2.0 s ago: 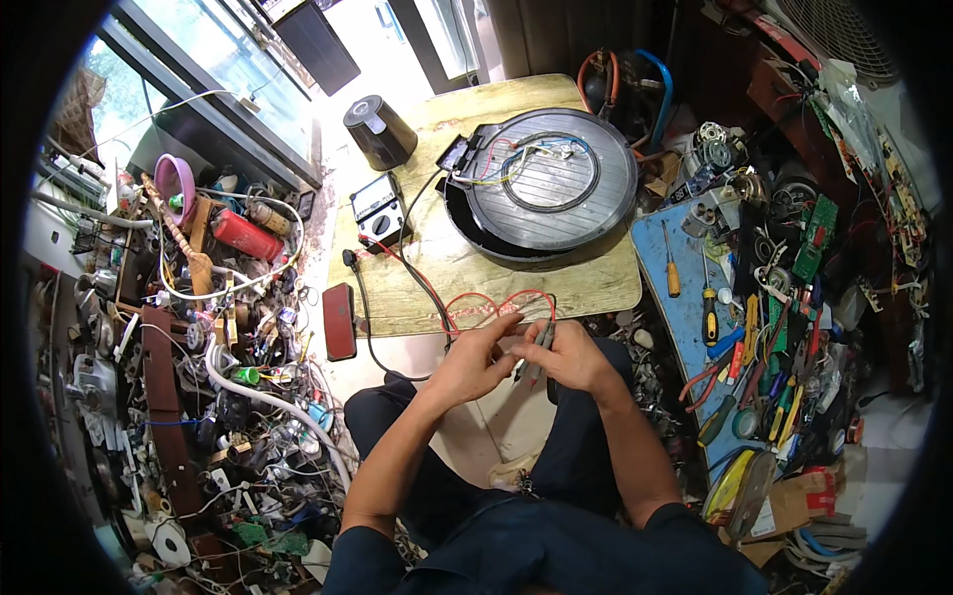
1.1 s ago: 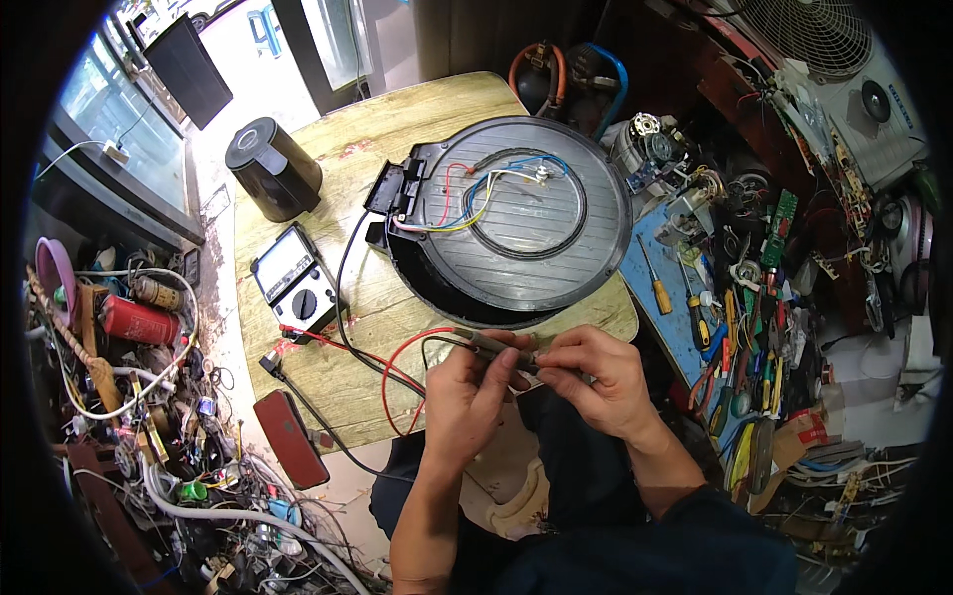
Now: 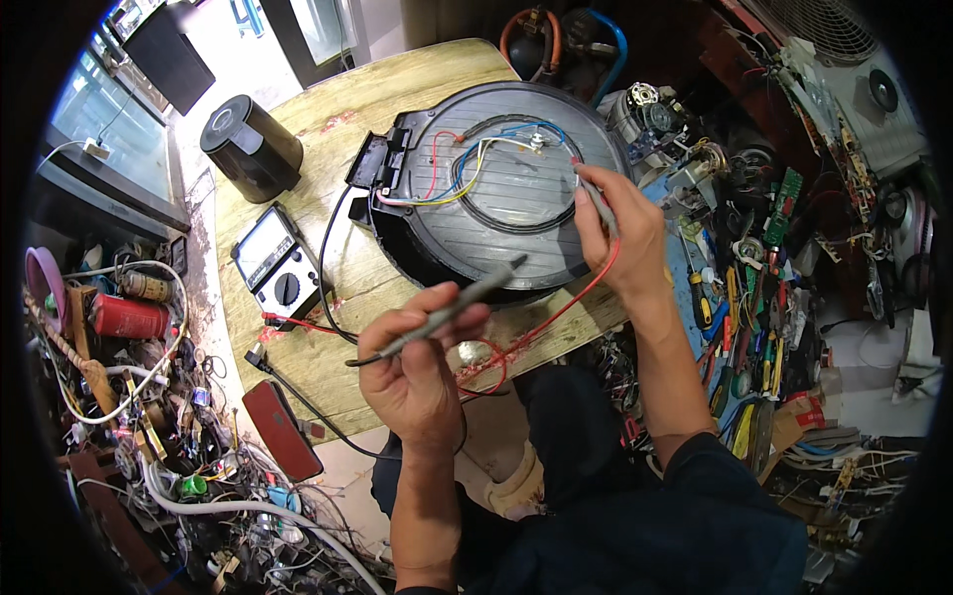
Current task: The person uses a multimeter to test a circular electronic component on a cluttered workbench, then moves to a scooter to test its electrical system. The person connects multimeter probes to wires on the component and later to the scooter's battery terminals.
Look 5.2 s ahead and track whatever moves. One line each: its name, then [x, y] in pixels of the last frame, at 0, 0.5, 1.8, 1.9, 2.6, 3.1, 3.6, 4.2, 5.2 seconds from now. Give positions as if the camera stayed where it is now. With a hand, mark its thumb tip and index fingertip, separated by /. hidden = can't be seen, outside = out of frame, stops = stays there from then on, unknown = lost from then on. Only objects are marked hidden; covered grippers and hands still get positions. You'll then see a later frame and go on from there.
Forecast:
test probe with red lead: [597, 204] [588, 172] [592, 167] [571, 163] [576, 170] [579, 165] [595, 224] [516, 487] [493, 522]
test probe with black lead: [454, 305] [470, 285] [476, 283] [459, 278] [475, 293] [476, 292] [473, 309] [500, 484] [488, 519]
left hand: [409, 350]/[416, 310] [466, 297]/[465, 276] [469, 295]/[460, 274] [474, 301]/[463, 280] [487, 302]/[478, 283] [489, 297]/[479, 277] [485, 308]/[478, 300] [442, 488]/[477, 453] [475, 523]/[459, 482]
right hand: [584, 192]/[588, 174] [576, 170]/[580, 158] [575, 160]/[578, 150] [567, 167]/[570, 156] [561, 164]/[563, 154] [562, 159]/[560, 151] [582, 216]/[582, 200] [533, 507]/[524, 485] [496, 535]/[493, 522]

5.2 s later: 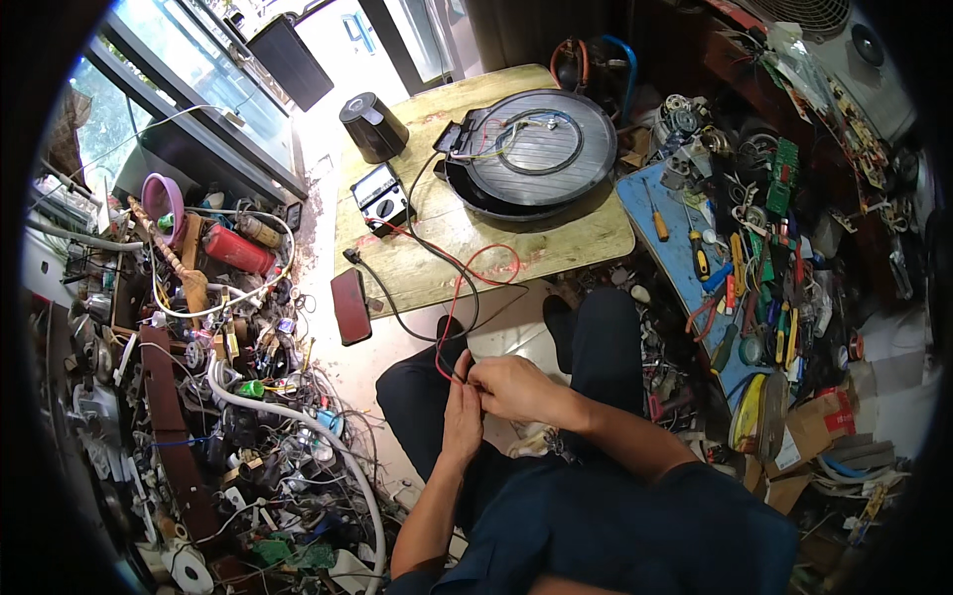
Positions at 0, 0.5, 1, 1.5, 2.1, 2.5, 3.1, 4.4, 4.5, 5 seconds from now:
test probe with red lead: [476, 390] [474, 380] [485, 353] [475, 350] [462, 345] [454, 342] [402, 220] [422, 199] stops
test probe with black lead: [474, 385] [471, 382] [486, 344] [473, 344] [458, 343] [447, 343] [399, 223] [422, 191] stops
round black electric griddle: [530, 153] [530, 153] [526, 161] [528, 139] [522, 103] stops
black griddle power cord: [454, 335] [454, 335] [454, 335] [454, 335] [454, 335] [454, 335] [454, 335] [443, 329] [415, 320] [506, 203]
left hand: [461, 380]/[463, 354] [444, 358]/[463, 346] [483, 340]/[496, 327] [495, 341]/[506, 321] [503, 335]/[512, 315] [419, 281]/[442, 279] [375, 183]/[384, 199] [437, 339]/[434, 332] [409, 315]/[409, 308] [479, 139]/[501, 151]
right hand: [474, 397]/[477, 388] [515, 248]/[511, 245] [521, 231]/[516, 235] [553, 189]/[539, 197] [557, 164]/[556, 171] [520, 289]/[517, 284] [616, 301]/[612, 296] [476, 306]/[487, 301] [476, 313]/[483, 307] [530, 318]/[483, 309]

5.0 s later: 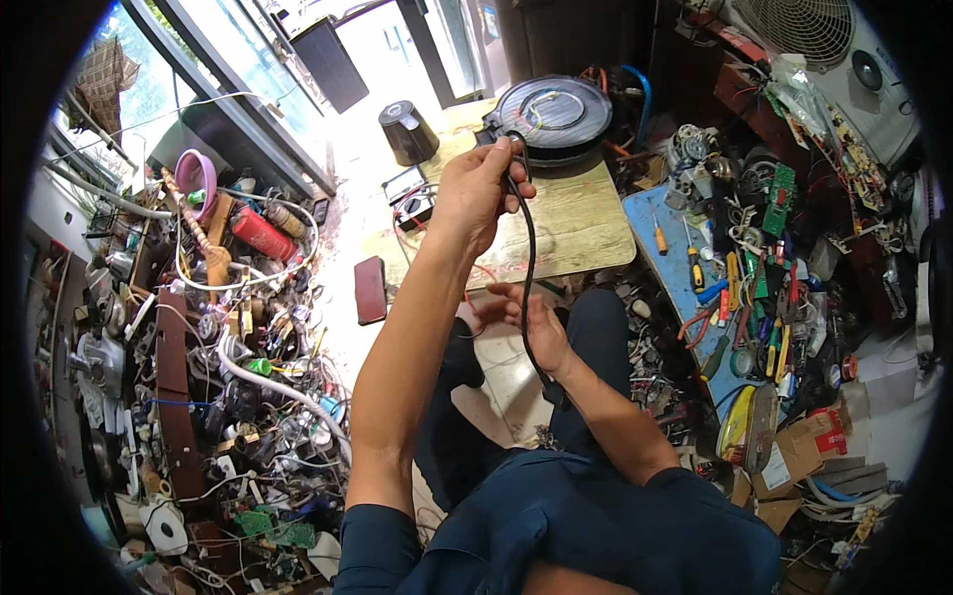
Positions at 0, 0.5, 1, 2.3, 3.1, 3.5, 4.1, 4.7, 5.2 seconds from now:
black griddle power cord: [521, 186] [592, 151] [555, 125] [571, 173] stops
small grey scrap part: hidden hidden hidden hidden hidden hidden [630, 464] [653, 397] [658, 394]
left hand: [505, 139]/[523, 151] [565, 281]/[568, 268] [375, 447]/[380, 440] [482, 415]/[483, 384] [450, 345]/[508, 332] [418, 365]/[472, 349] [422, 378]/[474, 363] [428, 405]/[473, 389] [451, 426]/[491, 404]
right hand: [535, 295]/[496, 288] [631, 184]/[619, 184] [563, 86]/[573, 73] [671, 365]/[663, 374] [686, 358]/[644, 343] [622, 434]/[625, 435] [624, 475]/[629, 478] [658, 409]/[661, 414] [663, 403]/[663, 406]

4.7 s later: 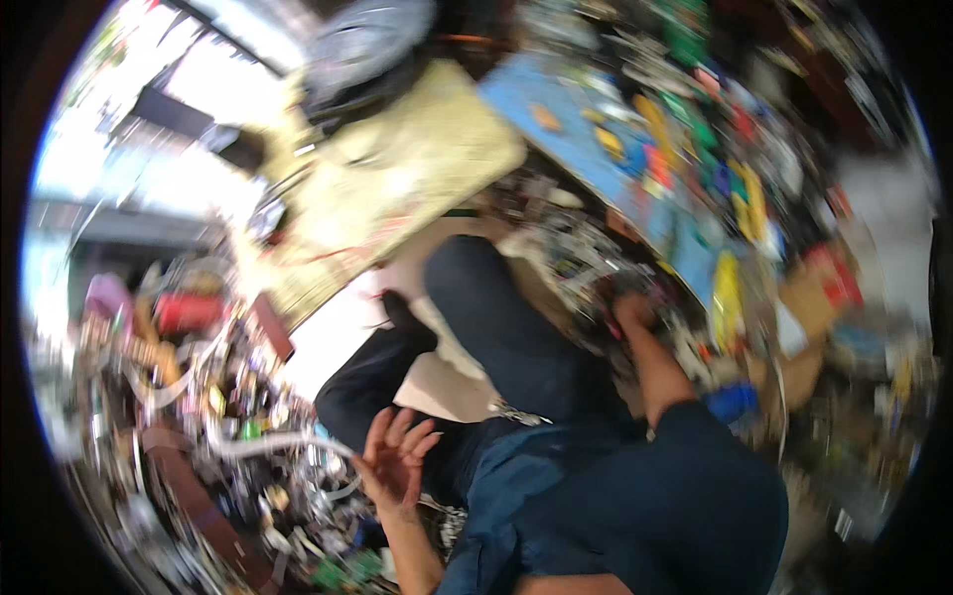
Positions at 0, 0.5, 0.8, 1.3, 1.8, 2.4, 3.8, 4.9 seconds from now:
small grey scrap part: [625, 286] [629, 283] [631, 281] [636, 278] [596, 282] [588, 282] hidden hidden
left hand: [355, 439]/[397, 395] [386, 453]/[421, 404] [408, 441]/[443, 395] [510, 335]/[542, 313] [589, 297]/[598, 293] [578, 281]/[601, 284] [286, 336]/[279, 342] [283, 525]/[295, 525]
right hand: [635, 298]/[641, 301] [640, 287]/[640, 290] [638, 287]/[640, 288] [650, 285]/[652, 282] [592, 327]/[600, 290] [601, 332]/[591, 296] [320, 192]/[295, 177] [260, 239]/[278, 167]

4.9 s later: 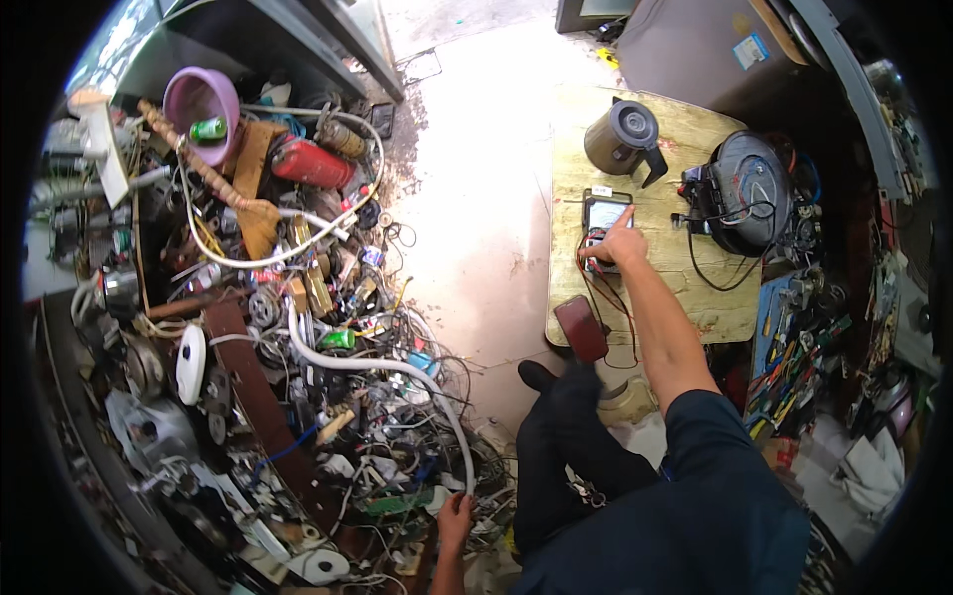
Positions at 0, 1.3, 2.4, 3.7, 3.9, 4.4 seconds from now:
analog multimeter: [605, 229] outside hidden outside outside outside
left hand: [465, 495]/[465, 491] outside outside outside outside outside

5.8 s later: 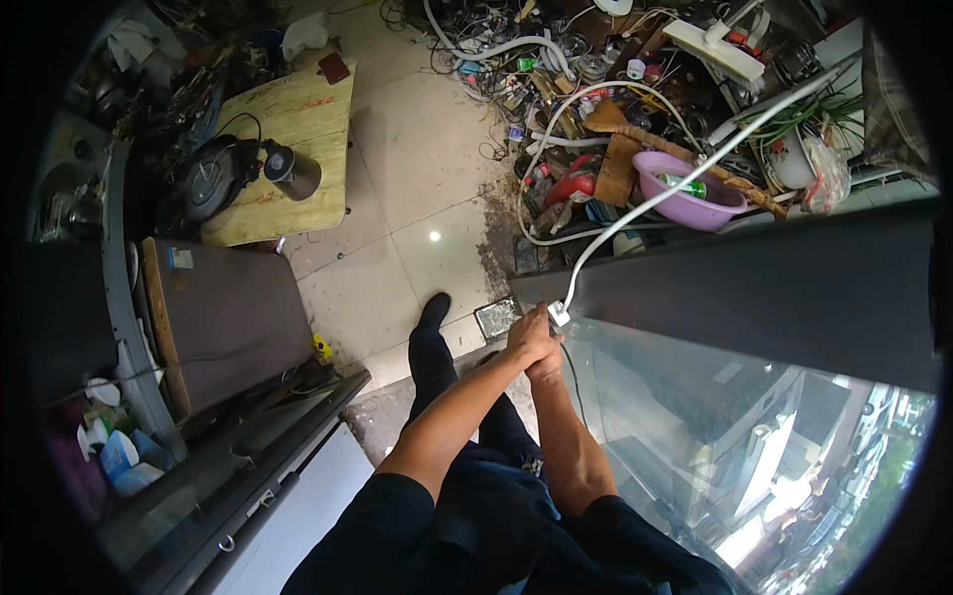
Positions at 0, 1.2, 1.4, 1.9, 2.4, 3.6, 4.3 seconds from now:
white extension socket with cable: [557, 314] [527, 189] [539, 137] hidden hidden hidden hidden
black water dispenser plug and cord: [555, 332] [507, 414] [519, 441] [500, 486] [538, 591] hidden hidden
left hand: [558, 337]/[541, 308] [532, 198]/[523, 184] [539, 138]/[533, 127] [481, 307]/[470, 308] [538, 544]/[558, 538] [615, 579]/[617, 574] [623, 579]/[630, 578]
right hand: [544, 323]/[533, 317] [517, 409]/[512, 409] [525, 443]/[519, 439] [509, 492]/[501, 484] outside/[528, 586] outside outside

